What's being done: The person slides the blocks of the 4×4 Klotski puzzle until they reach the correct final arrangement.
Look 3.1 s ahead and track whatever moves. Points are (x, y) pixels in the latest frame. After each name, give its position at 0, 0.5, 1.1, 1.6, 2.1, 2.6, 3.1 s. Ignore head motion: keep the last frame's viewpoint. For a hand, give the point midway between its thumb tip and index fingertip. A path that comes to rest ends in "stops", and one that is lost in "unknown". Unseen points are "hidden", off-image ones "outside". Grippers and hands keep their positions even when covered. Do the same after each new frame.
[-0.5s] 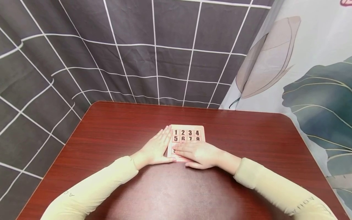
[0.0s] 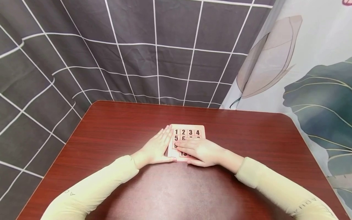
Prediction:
number 13 puzzle tile: (183, 153) (183, 153) (176, 153) stops
number 14 puzzle tile: hidden hidden hidden (191, 154) (183, 153) stops
number 15 puzzle tile: hidden hidden hidden hidden hidden (199, 155) (192, 154)
right hand: (184, 156) (192, 163) (187, 162) (198, 163) (191, 163) (205, 165) (202, 164)

